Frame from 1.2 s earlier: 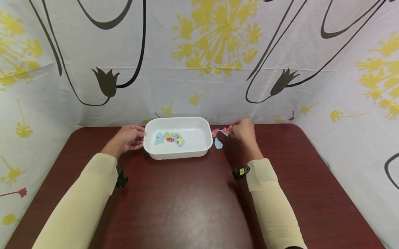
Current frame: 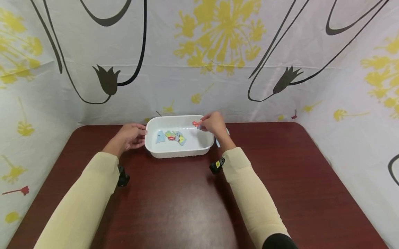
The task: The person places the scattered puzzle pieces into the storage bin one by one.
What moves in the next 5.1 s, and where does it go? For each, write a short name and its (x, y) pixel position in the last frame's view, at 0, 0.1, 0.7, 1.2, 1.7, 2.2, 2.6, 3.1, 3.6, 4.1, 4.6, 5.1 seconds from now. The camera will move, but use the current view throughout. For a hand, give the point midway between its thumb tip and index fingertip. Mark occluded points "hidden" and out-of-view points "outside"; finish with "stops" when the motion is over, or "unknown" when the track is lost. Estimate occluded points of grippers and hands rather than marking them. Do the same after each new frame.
small red puzzle piece: (196, 124) (194, 124) (187, 129) (186, 131) stops
wide light blue puzzle piece: (218, 144) (218, 144) (218, 144) (218, 144) (218, 144) (218, 144) (218, 144) (218, 144) (218, 144) (219, 141) (222, 139) (226, 132)
right hand: (204, 123) (202, 123) (195, 128) (194, 131) (196, 126) (209, 115) (221, 120) (225, 135) (224, 144) (223, 146) (229, 141) (234, 129)

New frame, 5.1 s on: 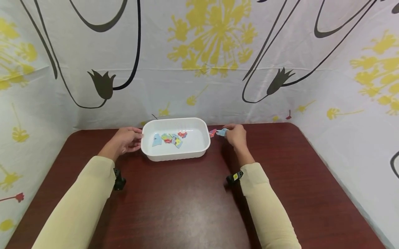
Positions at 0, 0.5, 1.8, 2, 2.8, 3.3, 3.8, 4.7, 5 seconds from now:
wide light blue puzzle piece: (221, 133) (219, 124) (195, 130) (191, 134) (190, 139) stops
right hand: (230, 130) (228, 121) (202, 127) (199, 128) (197, 133) (198, 130) (208, 123) (218, 126) (216, 130)

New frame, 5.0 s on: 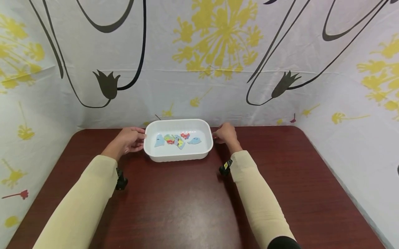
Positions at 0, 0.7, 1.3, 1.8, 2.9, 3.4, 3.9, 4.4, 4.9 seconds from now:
pink and red puzzle piece: (215, 134) (214, 133) (215, 128) (216, 126) (194, 128) (179, 138) (170, 142) (164, 148) (161, 150)
right hand: (219, 132) (218, 136) (222, 129) (225, 123) (202, 127) (187, 136) (177, 141) (172, 147) (172, 148)

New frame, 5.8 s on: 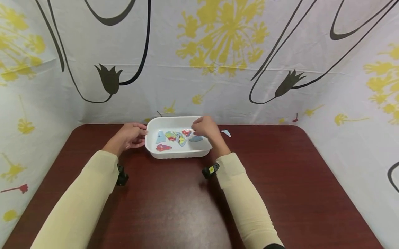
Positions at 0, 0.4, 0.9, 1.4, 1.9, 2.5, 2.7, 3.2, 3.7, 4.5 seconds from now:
narrow light blue puzzle piece: (227, 132) (227, 132) (227, 132) (226, 132) (225, 132) (225, 133) (225, 131) (219, 128) (196, 132) (179, 142)
right hand: (196, 126) (211, 121) (231, 120) (233, 129) (231, 132) (232, 133) (231, 132) (225, 130) (202, 132) (185, 141)

